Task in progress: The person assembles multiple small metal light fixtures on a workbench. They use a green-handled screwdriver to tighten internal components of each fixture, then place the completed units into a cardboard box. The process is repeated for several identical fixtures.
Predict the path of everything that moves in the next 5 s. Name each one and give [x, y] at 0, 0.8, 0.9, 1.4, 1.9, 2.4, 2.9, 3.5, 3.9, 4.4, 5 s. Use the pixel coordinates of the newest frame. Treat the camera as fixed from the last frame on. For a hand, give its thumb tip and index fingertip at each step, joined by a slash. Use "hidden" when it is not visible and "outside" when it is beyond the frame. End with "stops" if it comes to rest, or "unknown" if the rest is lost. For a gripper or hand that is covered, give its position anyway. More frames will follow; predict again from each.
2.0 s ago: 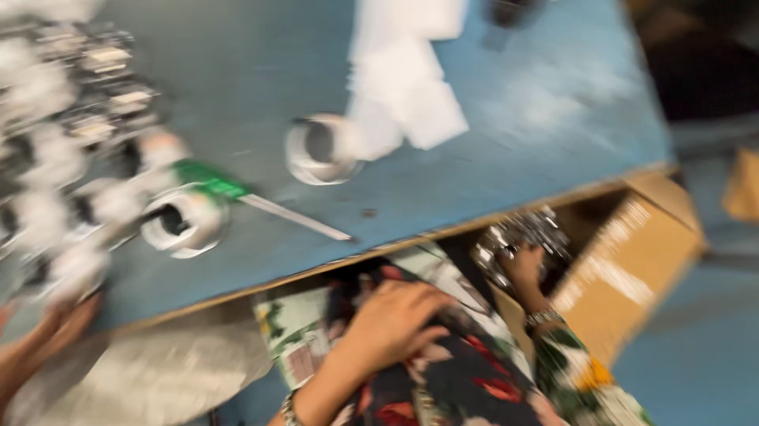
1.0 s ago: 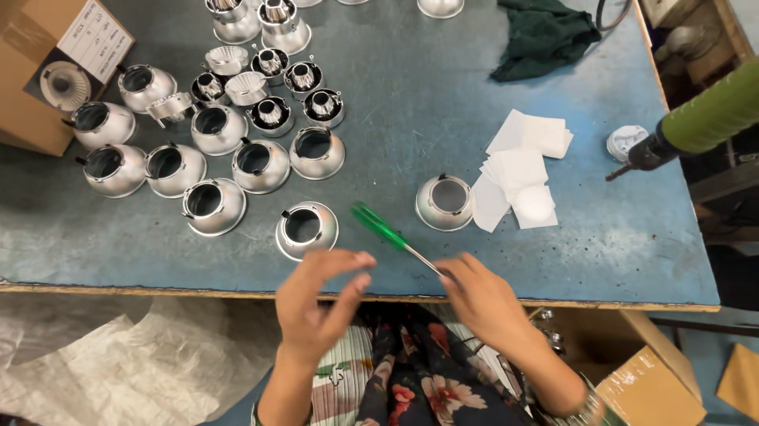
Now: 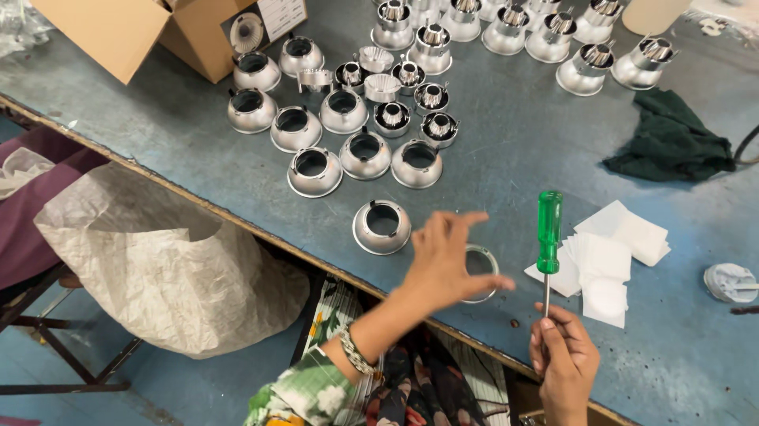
green-handled screwdriver: [548, 267] [568, 267] [560, 268] [556, 269] [585, 274] [562, 275] [550, 265] [551, 269] [535, 269] stops
silver dome fixture housing: [472, 273] [505, 298] [505, 298] [505, 298] [505, 298] [505, 298] [505, 298] [505, 298] [507, 294] [500, 274] [497, 283]
chrome reflector insert: [439, 129] [485, 137] [489, 183] [527, 276] [531, 257] [487, 229] [468, 269] [494, 292] [492, 298] [493, 299] [497, 302]
left hand: [507, 280]/[479, 211] [485, 153]/[480, 124] [478, 169]/[479, 153] [521, 289]/[535, 237] [513, 281]/[544, 246] [476, 254]/[514, 210] [479, 290]/[469, 246] [493, 328]/[503, 259] [503, 339]/[509, 273] [504, 326]/[506, 276] [501, 326]/[504, 277]
right hand: [547, 321]/[541, 307] [558, 324]/[552, 307] [555, 326]/[551, 309] [534, 321]/[544, 303] [539, 319]/[558, 308] [507, 328]/[546, 308] [502, 319]/[546, 301] [509, 321]/[541, 301] [499, 328]/[532, 302] [505, 333]/[525, 301] [509, 333]/[530, 301]

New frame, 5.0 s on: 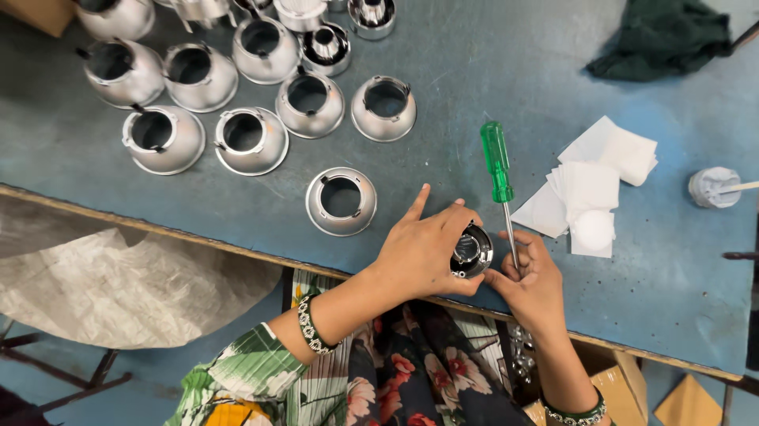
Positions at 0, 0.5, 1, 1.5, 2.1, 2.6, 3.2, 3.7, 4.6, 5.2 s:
green-handled screwdriver: [504, 201] [586, 275] [520, 281] [564, 276] [532, 270] [504, 246] [484, 226] [581, 244] [524, 259] [505, 279]
silver dome fixture housing: [465, 257] [471, 259] [476, 265] [478, 263] [474, 268] [441, 279] [431, 243] [449, 255] stops
chrome reflector insert: [468, 251] [481, 267] [489, 274] [497, 275] [477, 284] [436, 278] [429, 253] [448, 260] [462, 256] [455, 250]
left hand: [476, 276]/[472, 223] [501, 291]/[473, 213] [500, 294]/[471, 210] [495, 295]/[465, 204] [503, 295]/[471, 198] [468, 262]/[477, 186] [468, 282]/[428, 222] [480, 275]/[450, 197] [477, 275]/[450, 205] [478, 264]/[427, 197]
right hand: [485, 273]/[503, 235] [567, 347]/[582, 307] [541, 346]/[551, 308] [551, 338]/[562, 304] [521, 270]/[523, 241] [450, 228]/[449, 195] [485, 287]/[486, 252] [571, 312]/[585, 272] [549, 322]/[548, 282] [519, 338]/[518, 307]

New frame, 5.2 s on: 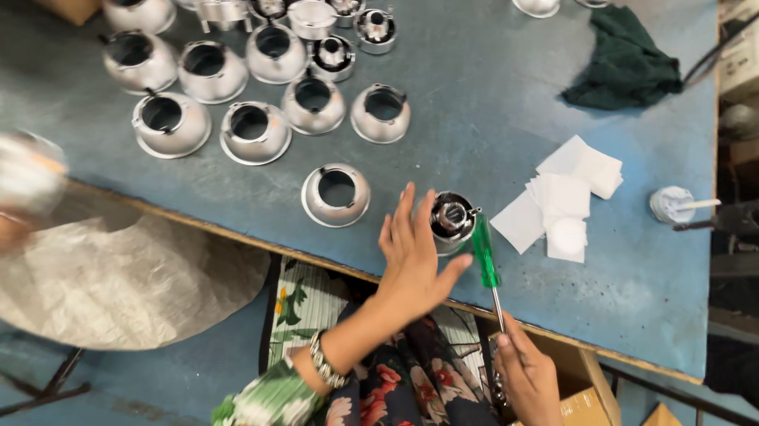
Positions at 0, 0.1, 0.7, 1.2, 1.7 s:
green-handled screwdriver: [491, 285] [495, 278] [532, 323] [548, 318] [501, 296]
silver dome fixture housing: [447, 230] [447, 230] [466, 242] [469, 233] [469, 235]
chrome reflector insert: [452, 215] [452, 215] [474, 228] [477, 215] [480, 219]
left hand: [470, 262]/[428, 197] [468, 277]/[437, 212] [486, 288]/[456, 216] stops
right hand: [502, 340]/[502, 313] [502, 334]/[500, 307] [536, 377]/[544, 343] [538, 377]/[548, 348] [512, 354]/[521, 320]

